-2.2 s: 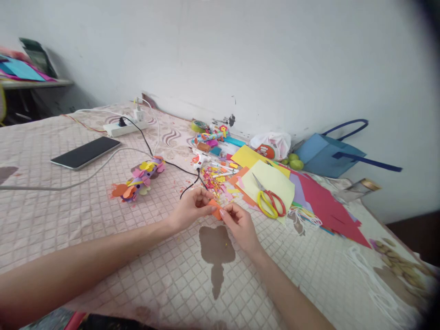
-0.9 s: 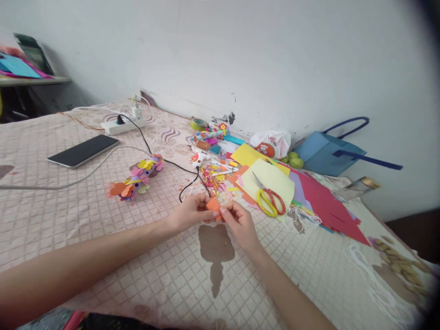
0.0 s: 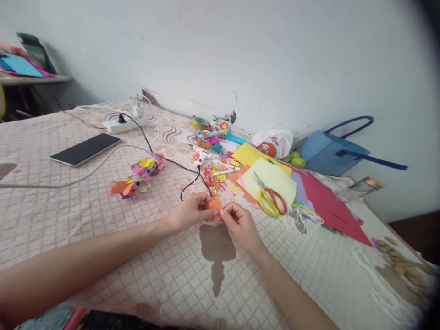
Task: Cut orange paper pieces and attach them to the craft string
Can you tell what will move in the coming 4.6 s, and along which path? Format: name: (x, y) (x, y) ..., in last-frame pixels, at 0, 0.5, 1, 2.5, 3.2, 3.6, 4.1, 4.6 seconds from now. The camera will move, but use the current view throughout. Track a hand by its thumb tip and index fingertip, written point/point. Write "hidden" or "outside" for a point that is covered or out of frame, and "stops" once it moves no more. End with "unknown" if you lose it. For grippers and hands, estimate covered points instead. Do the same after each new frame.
folded orange paper piece: (215, 206) (216, 205) (215, 206) (223, 205) (211, 217) (213, 200) (218, 192) (211, 180)
left hand: (222, 214)/(214, 212) (223, 210)/(216, 216) (224, 221)/(218, 221) (220, 208)/(220, 206) (221, 206)/(213, 212) (217, 202)/(210, 205) (220, 189)/(213, 194) (209, 178)/(207, 182)
right hand: (222, 211)/(223, 221) (223, 211)/(225, 220) (222, 211)/(224, 220) (226, 207)/(226, 215) (216, 217)/(219, 227) (243, 197)/(240, 203) (265, 198)/(273, 197) (262, 193)/(248, 193)

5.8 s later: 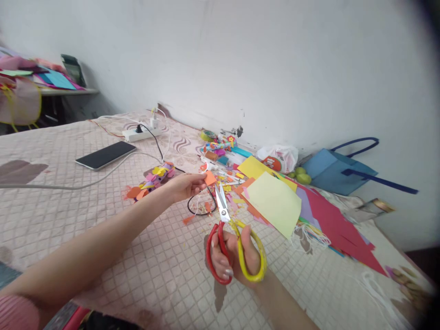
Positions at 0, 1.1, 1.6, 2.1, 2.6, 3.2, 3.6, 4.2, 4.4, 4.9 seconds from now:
red and yellow scissors: (230, 237) (232, 236) (231, 237) (231, 238) (229, 238) (230, 237) (252, 222) (276, 207) stops
folded orange paper piece: (210, 179) (212, 185) (211, 186) (211, 189) (212, 192) (213, 196) (213, 198) (223, 214) (223, 216) (222, 207)
left hand: (207, 178)/(206, 180) (214, 190)/(210, 189) (214, 191)/(207, 189) (214, 195)/(207, 192) (214, 197)/(207, 195) (215, 203)/(209, 201) (217, 200)/(211, 201) (227, 215)/(218, 218) (228, 217)/(218, 220) (227, 206)/(219, 209)

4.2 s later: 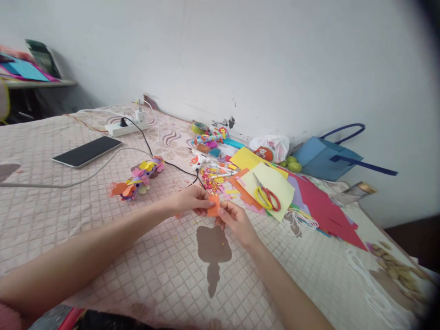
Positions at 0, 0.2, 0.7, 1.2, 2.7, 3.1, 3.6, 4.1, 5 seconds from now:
left hand: (218, 206)/(210, 209) (219, 208)/(210, 211) (218, 197)/(210, 200) (221, 203)/(215, 204) (223, 207)/(216, 201) (225, 209)/(218, 202) (224, 208)/(217, 211) stops
right hand: (221, 208)/(218, 212) (219, 207)/(219, 214) (252, 190)/(253, 191) (222, 207)/(225, 204) (223, 206)/(226, 204) (225, 206)/(225, 209) (225, 207)/(224, 209) (225, 207)/(224, 209) (224, 207)/(223, 214)

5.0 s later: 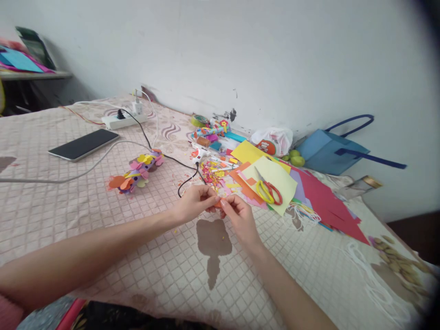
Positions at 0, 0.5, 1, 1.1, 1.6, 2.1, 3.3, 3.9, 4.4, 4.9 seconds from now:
left hand: (224, 200)/(216, 205) (225, 201)/(217, 206) (227, 208)/(219, 211) (226, 208)/(219, 211) (225, 211)/(218, 210) (222, 203)/(221, 206) (220, 196)/(212, 202) (219, 198)/(214, 201) (221, 198)/(213, 203) (221, 202)/(213, 205)
right hand: (224, 200)/(223, 208) (225, 201)/(225, 208) (224, 201)/(224, 208) (225, 200)/(223, 208) (222, 201)/(222, 209) (222, 201)/(224, 210) (226, 197)/(221, 206) (216, 203)/(218, 210) (223, 197)/(220, 205) (220, 199)/(218, 209)

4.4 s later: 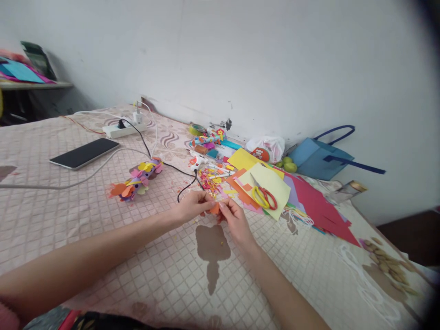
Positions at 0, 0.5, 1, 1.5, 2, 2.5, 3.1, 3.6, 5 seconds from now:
red and yellow scissors: (261, 193) (261, 193) (260, 194) (266, 183) (224, 211) (212, 222) stops
folded orange paper piece: (215, 209) (216, 210) (208, 197) (209, 191) (202, 175) (199, 171) (200, 172) (200, 173) (202, 176)
left hand: (219, 204)/(211, 209) (220, 208)/(212, 211) (216, 195)/(207, 198) (213, 189)/(206, 194) (201, 176)/(200, 178) (197, 173)/(198, 174) (198, 174)/(198, 174) (197, 174)/(198, 174) (203, 175)/(199, 180)
right hand: (221, 202)/(218, 211) (218, 205)/(217, 215) (258, 192)/(264, 195) (263, 187)/(269, 187) (240, 201)/(210, 218) (228, 209)/(199, 235) (227, 209)/(199, 235) (227, 208)/(199, 235) (224, 210)/(207, 233)

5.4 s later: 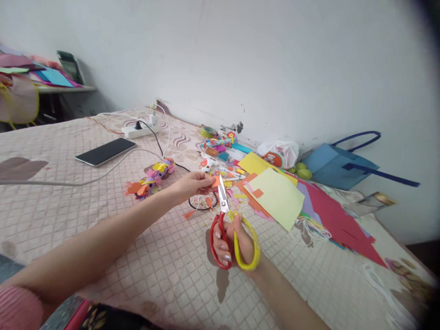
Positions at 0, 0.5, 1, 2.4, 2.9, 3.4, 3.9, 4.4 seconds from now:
red and yellow scissors: (229, 225) (228, 225) (266, 201) (279, 206) stops
folded orange paper piece: (216, 181) (216, 182) (219, 194) (223, 212) (223, 207) (229, 210) (232, 205) (232, 206)
left hand: (217, 181)/(213, 186) (217, 181)/(213, 185) (221, 194)/(215, 197) (224, 212)/(222, 210) (225, 210)/(224, 202) (231, 213)/(229, 209) (233, 212)/(229, 210) (233, 207)/(225, 206)
right hand: (239, 212)/(221, 235) (239, 213)/(221, 236) (254, 198)/(258, 205) (231, 211)/(231, 213) (233, 208)/(233, 211) (231, 213)/(230, 213) (235, 211)/(235, 210) (237, 208)/(238, 206)

